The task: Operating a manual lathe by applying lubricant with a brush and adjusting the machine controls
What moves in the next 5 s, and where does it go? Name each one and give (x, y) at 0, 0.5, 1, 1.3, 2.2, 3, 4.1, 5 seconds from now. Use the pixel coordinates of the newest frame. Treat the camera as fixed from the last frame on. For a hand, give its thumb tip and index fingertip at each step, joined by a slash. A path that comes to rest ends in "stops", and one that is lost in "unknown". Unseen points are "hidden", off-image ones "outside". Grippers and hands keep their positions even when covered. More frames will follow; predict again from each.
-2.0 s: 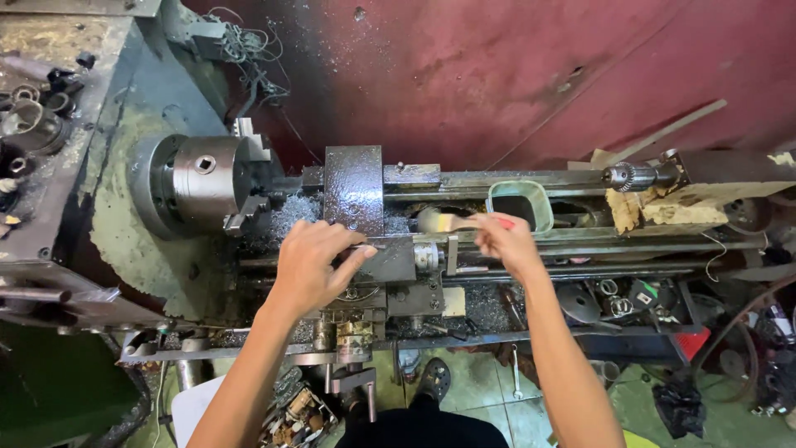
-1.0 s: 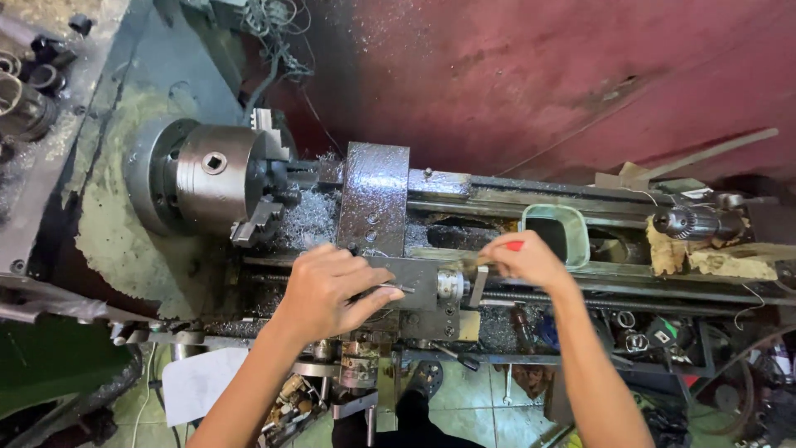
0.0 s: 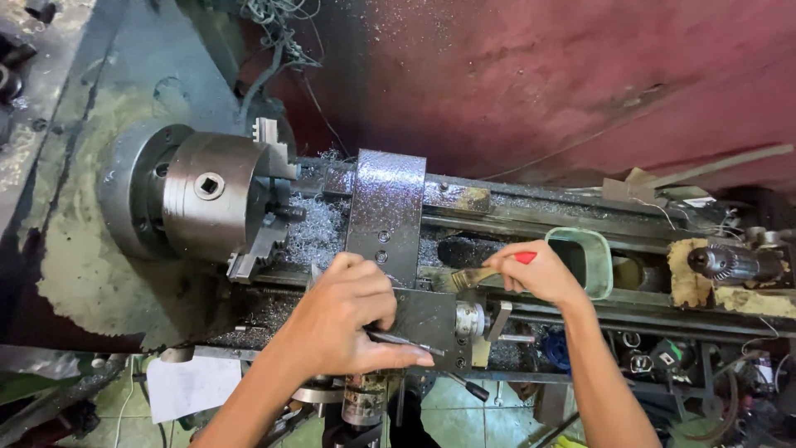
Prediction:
red-handled paintbrush: (490, 270) (490, 275) (494, 255) (458, 243) (465, 253) (465, 253) (467, 261) (453, 254)
left hand: (430, 367)/(376, 330) (430, 367)/(375, 329) (431, 363)/(367, 326) (432, 361)/(368, 324) (432, 349)/(368, 322) (431, 352)/(368, 321) (430, 362)/(368, 327) (428, 366)/(366, 330)
right hand: (496, 262)/(485, 270) (500, 270)/(491, 274) (502, 246)/(496, 257) (462, 236)/(458, 250) (472, 251)/(466, 260) (469, 245)/(465, 258) (477, 256)/(472, 267) (457, 255)/(448, 251)

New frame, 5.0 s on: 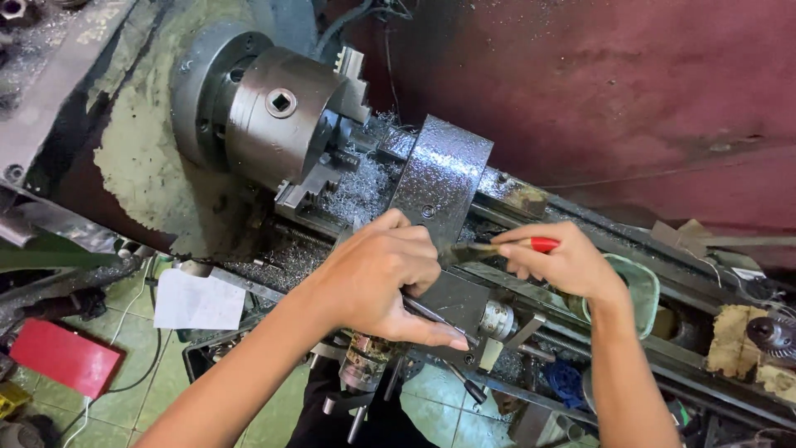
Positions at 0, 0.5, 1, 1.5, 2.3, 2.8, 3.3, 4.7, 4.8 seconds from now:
red-handled paintbrush: (498, 249) (474, 238) (480, 234) (516, 231) (503, 206) (498, 226) (467, 224) (453, 198) (437, 198)
left hand: (457, 354)/(401, 298) (459, 352)/(398, 296) (458, 353)/(397, 299) (399, 155)/(391, 73) (384, 152)/(351, 136) (383, 143)/(350, 139) (381, 139)/(356, 133) (377, 131)/(356, 134) (378, 130)/(356, 132)
right hand: (502, 251)/(492, 245) (476, 238)/(464, 238) (486, 233)/(477, 234) (523, 231)/(512, 227) (519, 201)/(506, 204) (516, 218)/(503, 227) (477, 220)/(466, 227) (463, 197)/(453, 196) (444, 197)/(435, 198)

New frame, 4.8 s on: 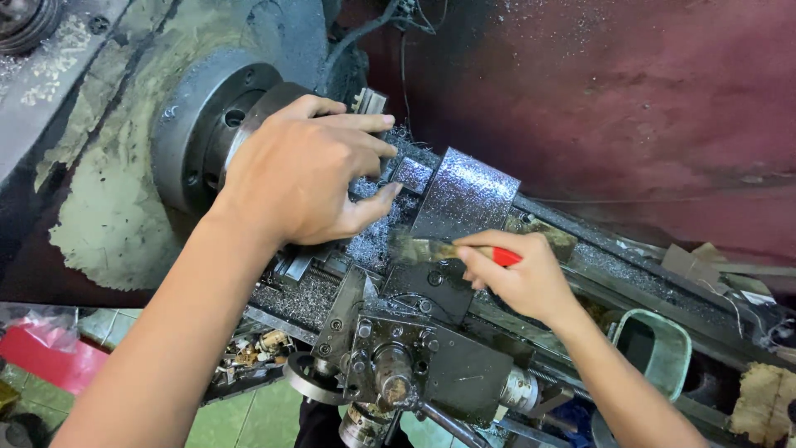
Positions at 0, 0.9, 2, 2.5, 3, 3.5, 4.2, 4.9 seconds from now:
red-handled paintbrush: (456, 251) (500, 232) (526, 273) (521, 288) (527, 294) (528, 298) (509, 309) (534, 262)
right hand: (466, 253)/(454, 249) (507, 236)/(501, 230) (538, 276)/(531, 276) (530, 291)/(520, 292) (539, 304)/(526, 293) (538, 307)/(526, 299) (519, 315)/(511, 308) (545, 271)/(537, 262)

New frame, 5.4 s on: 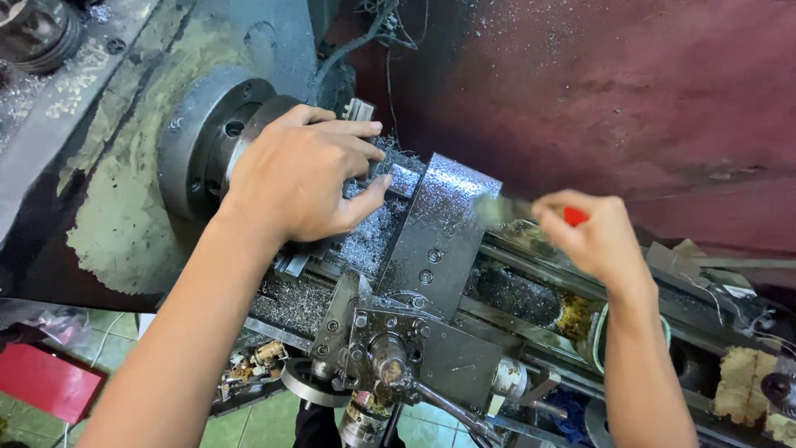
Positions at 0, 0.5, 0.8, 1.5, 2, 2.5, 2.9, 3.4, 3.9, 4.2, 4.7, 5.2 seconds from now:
red-handled paintbrush: (531, 210) (494, 211) (469, 219) (458, 202) (481, 183) (531, 185) (483, 274) (500, 282) (503, 303) (535, 269) (514, 292) (513, 273)
right hand: (541, 213)/(535, 210) (500, 210)/(495, 207) (473, 215)/(466, 217) (466, 200)/(459, 204) (492, 180)/(486, 184) (540, 183)/(536, 185) (499, 275)/(485, 270) (511, 287)/(498, 281) (520, 312)/(502, 302) (543, 284)/(539, 273) (523, 300)/(514, 290) (520, 284)/(515, 273)

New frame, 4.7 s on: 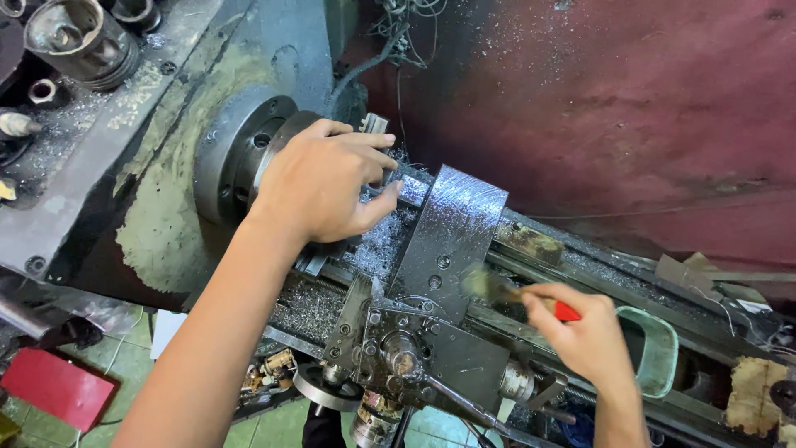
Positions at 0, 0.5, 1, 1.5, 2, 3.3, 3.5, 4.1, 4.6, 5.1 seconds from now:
red-handled paintbrush: (521, 297) (520, 279) (518, 271) (487, 295) (451, 287) (504, 306) (548, 293) (529, 289) (548, 261) (539, 244)
left hand: (399, 190)/(376, 192) (399, 188)/(382, 182) (398, 188)/(384, 179) (398, 187)/(386, 175) (400, 186)/(385, 180) (403, 188)/(376, 192) stops
right hand: (531, 305)/(522, 295) (527, 289)/(522, 279) (526, 273)/(521, 267) (498, 299)/(484, 294) (458, 291)/(448, 284) (516, 305)/(505, 308) (554, 295)/(549, 294) (541, 298)/(530, 286) (554, 275)/(549, 260) (542, 256)/(539, 244)

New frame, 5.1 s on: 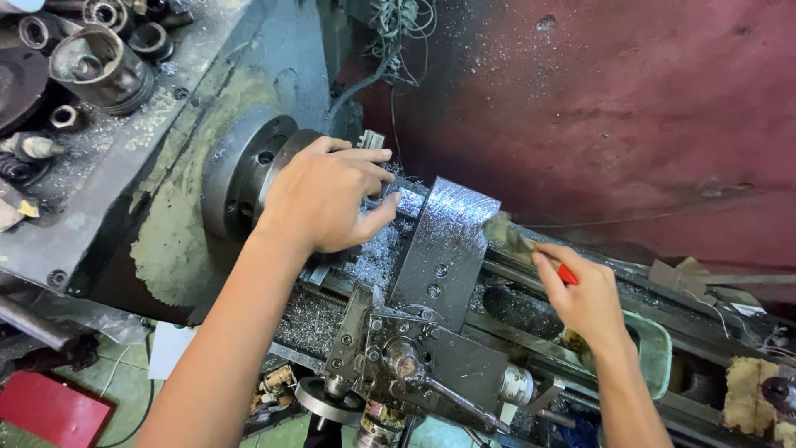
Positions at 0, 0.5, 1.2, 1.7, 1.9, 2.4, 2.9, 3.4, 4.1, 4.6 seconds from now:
red-handled paintbrush: (531, 250) (517, 250) (529, 235) (514, 237) (535, 221) (513, 234) (458, 279) (501, 236) (481, 234) (513, 190)
right hand: (535, 262)/(531, 251) (523, 261)/(518, 248) (535, 244)/(532, 234) (524, 242)/(520, 232) (541, 229)/(538, 220) (524, 238)/(517, 232) (467, 282)/(453, 276) (511, 239)/(505, 232) (491, 237)/(487, 227) (519, 191)/(515, 188)

